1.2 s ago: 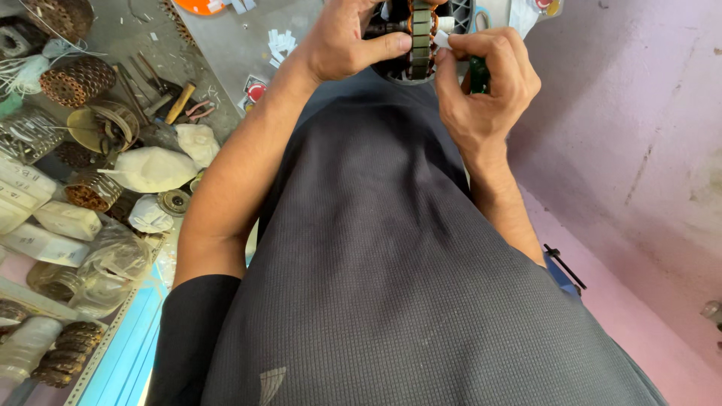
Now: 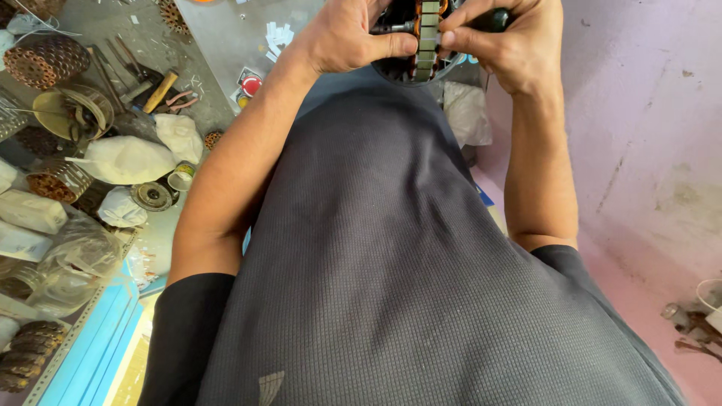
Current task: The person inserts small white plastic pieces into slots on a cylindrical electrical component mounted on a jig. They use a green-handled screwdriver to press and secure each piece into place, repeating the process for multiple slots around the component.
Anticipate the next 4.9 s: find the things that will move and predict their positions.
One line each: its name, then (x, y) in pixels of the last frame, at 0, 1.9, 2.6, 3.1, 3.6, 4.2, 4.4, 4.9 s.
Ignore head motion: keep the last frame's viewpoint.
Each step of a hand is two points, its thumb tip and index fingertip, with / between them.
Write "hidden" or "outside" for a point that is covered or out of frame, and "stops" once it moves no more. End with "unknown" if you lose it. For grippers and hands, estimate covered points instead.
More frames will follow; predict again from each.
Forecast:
copper-wound stator with metal shaft: (428, 34) (496, 24) (522, 19) (518, 27) (484, 30) (341, 71) stops
green-handled screwdriver: (490, 23) (486, 80) (550, 28) (552, 24) (555, 19) hidden hidden hidden
left hand: (413, 52)/(423, 6) (422, 36)/(426, 4) (431, 24)/outside (434, 23)/outside (408, 7)/outside (248, 59)/(238, 50) (246, 63)/(236, 54) (283, 80)/(275, 59)
right hand: (441, 39)/(449, 28) (465, 57)/(516, 94) (502, 18)/(610, 1) unknown

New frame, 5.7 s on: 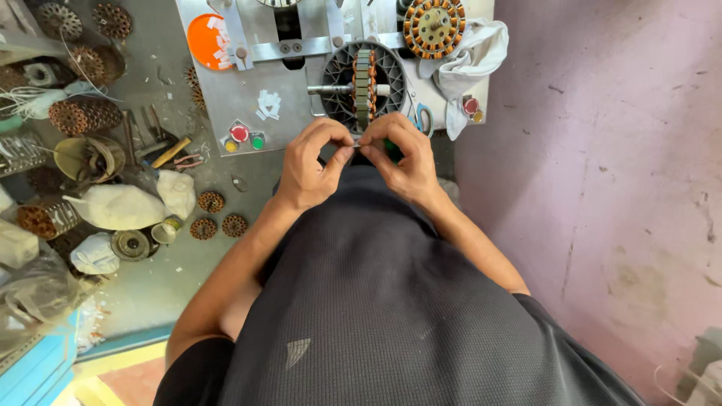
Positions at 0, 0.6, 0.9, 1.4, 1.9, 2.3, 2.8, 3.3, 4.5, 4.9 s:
copper-wound stator with metal shaft: (363, 88) (345, 81) (371, 73) (359, 66) (349, 68) (348, 71) (344, 74) (360, 80) (390, 76) (389, 75)
green-handled screwdriver: (389, 145) (404, 123) (423, 126) (400, 116) (425, 91) (419, 84) (418, 92) (451, 98) (444, 111) (452, 96)
small white plastic piece: (357, 144) (378, 100) (398, 98) (386, 90) (388, 98) (385, 100) hidden hidden hidden hidden
left hand: (348, 145)/(345, 138) (355, 104)/(351, 83) (377, 96)/(395, 64) (368, 90)/(385, 70) (366, 96)/(382, 70) (369, 108)/(382, 72) (361, 112)/(376, 65) (385, 137)/(386, 58) (379, 104)/(385, 84) (383, 101)/(395, 83)
right hand: (366, 148)/(369, 140) (387, 107)/(393, 104) (403, 105)/(408, 100) (388, 97)/(389, 94) (394, 103)/(398, 92) (387, 100)/(394, 91) (388, 100)/(401, 72) (433, 95)/(492, 74) (423, 102)/(465, 105) (429, 93)/(498, 71)

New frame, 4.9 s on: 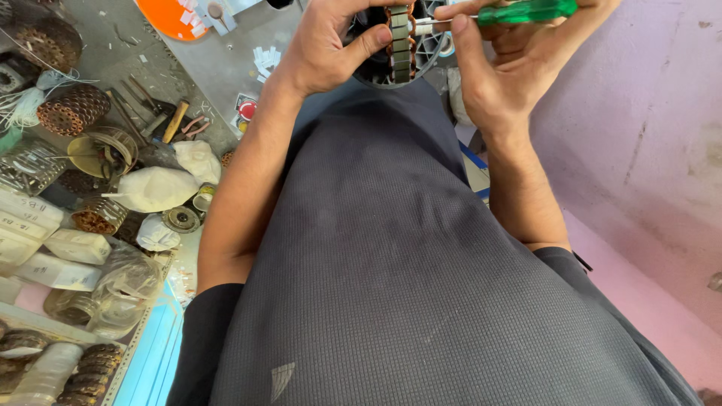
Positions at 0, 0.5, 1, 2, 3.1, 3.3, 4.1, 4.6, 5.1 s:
copper-wound stator with metal shaft: (400, 34) (380, 46) (364, 42) (364, 42) (364, 42) (383, 33) (383, 41) (374, 48) (381, 42)
green-handled screwdriver: (496, 16) (458, 30) (494, 23) (417, 87) (445, 78) (461, 63) (434, 71) (457, 10) (449, 2)
small white plastic piece: hidden hidden hidden (328, 84) (402, 57) (420, 25) (401, 37) (404, 40) hidden
left hand: (394, 36)/(405, 3) (393, 32)/outside (252, 62)/(239, 45) (307, 91)/(302, 88) (390, 61)/(384, 51) (387, 31)/outside (381, 32)/(390, 3) (376, 38)/(388, 3) (378, 57)/(386, 2)
right hand: (459, 14)/outside (435, 28)/(481, 3) (480, 6)/outside (384, 83)/(387, 68) (420, 49)/(421, 43) (426, 32)/(434, 26) (416, 42)/(412, 42) (413, 42)/(415, 27) (400, 42)/(412, 24)

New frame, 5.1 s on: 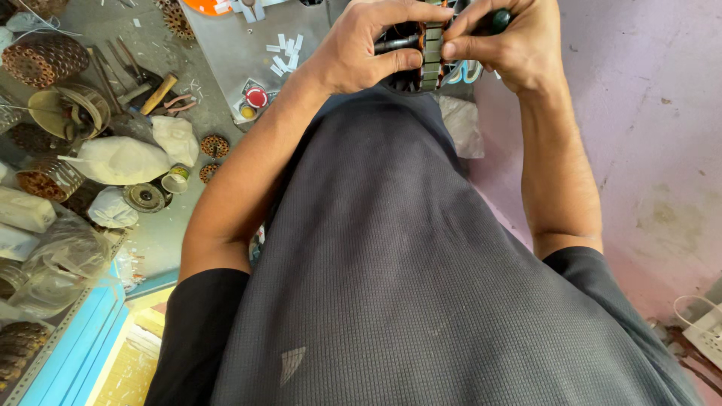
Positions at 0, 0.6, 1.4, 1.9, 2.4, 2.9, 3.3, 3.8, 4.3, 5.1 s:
copper-wound stator with metal shaft: (432, 44) (434, 41) (406, 34) (406, 34) (406, 34) (408, 28) (416, 27) (431, 28) (435, 24) (439, 34)
green-handled screwdriver: (494, 24) (487, 53) (508, 59) (503, 57) (519, 45) (523, 43) (499, 64) (482, 75) (515, 30) (488, 41)
left hand: (419, 61)/(442, 10) (416, 44)/(442, 15) outside unknown
right hand: (441, 51)/(456, 37) (447, 46)/(463, 24) (523, 47)/(534, 25) (519, 46)/(529, 21) (528, 39)/(556, 16) (494, 40)/(605, 14) (468, 55)/(563, 51) (461, 58)/(507, 91) (482, 23)/(579, 5) (467, 34)/(524, 6)

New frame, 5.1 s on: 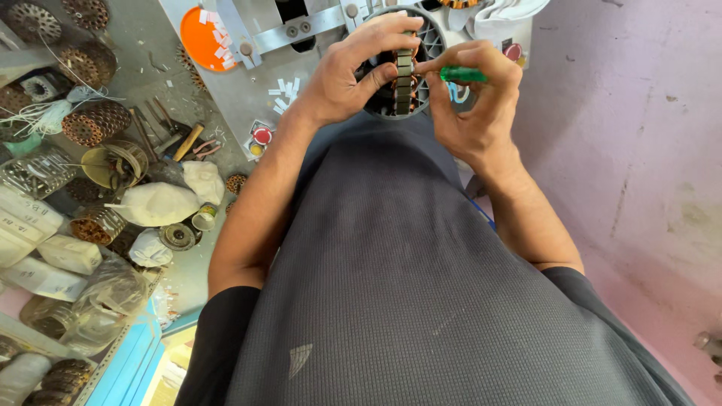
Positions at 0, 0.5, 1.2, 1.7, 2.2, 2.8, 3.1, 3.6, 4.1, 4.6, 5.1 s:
copper-wound stator with metal shaft: (404, 72) (405, 72) (405, 72) (405, 72) (405, 72) (405, 73) (409, 74) (410, 82) stops
green-handled screwdriver: (451, 73) (514, 73) (500, 98) (473, 113) (445, 127) (470, 100) (462, 108) (454, 115) (443, 103) (464, 82) (464, 71)
small white plastic piece: hidden hidden hidden (390, 116) (401, 121) (434, 84) (431, 82) (427, 84) (423, 86) (423, 89) hidden
left hand: (401, 69)/(411, 38) (265, 109)/(256, 94) (274, 90)/(267, 85) (386, 119)/(383, 112) (393, 118)/(395, 110) (408, 89)/(404, 63) (399, 82)/(414, 39) (403, 79)/(422, 49) (409, 80)/(422, 53) (400, 97)/(416, 59) (399, 99)/(417, 51)
right hand: (434, 68)/(474, 43) (491, 72)/(558, 42) (477, 85)/(491, 67) (399, 117)/(409, 108) (413, 118)/(419, 110) (442, 86)/(451, 83) (433, 88)/(444, 85) (429, 90)/(439, 88) (430, 89)/(432, 88) (426, 85)/(433, 79) (423, 81)/(444, 62)

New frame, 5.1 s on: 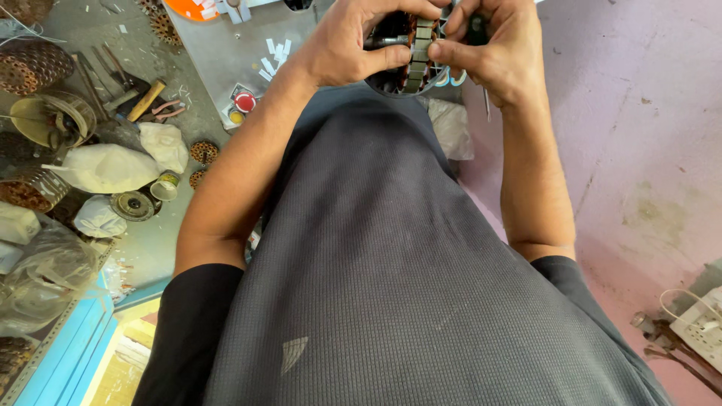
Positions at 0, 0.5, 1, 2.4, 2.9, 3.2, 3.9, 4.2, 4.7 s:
copper-wound stator with metal shaft: (421, 47) (445, 38) (465, 37) (422, 41) (430, 51) (428, 51) (425, 51) (428, 51) (425, 57)
green-handled screwdriver: (478, 39) (532, 58) (519, 89) (474, 88) (464, 90) (498, 76) (517, 43) (497, 32) (452, 40)
left hand: (406, 64)/(433, 10) (436, 89)/outside (453, 79)/(451, 20) (430, 77)/(416, 21) (420, 55)/(413, 32) (415, 51)/(415, 38) (415, 48)/(425, 27) (418, 50)/(432, 23) (417, 53)/(430, 24)
right hand: (432, 47)/(457, 27) (516, 50)/(585, 33) (484, 66)/(577, 91) (451, 72)/(510, 105) (450, 68)/(485, 104) (472, 62)/(523, 90) (480, 35)/(578, 27) (475, 25)/outside (469, 23)/(481, 14)

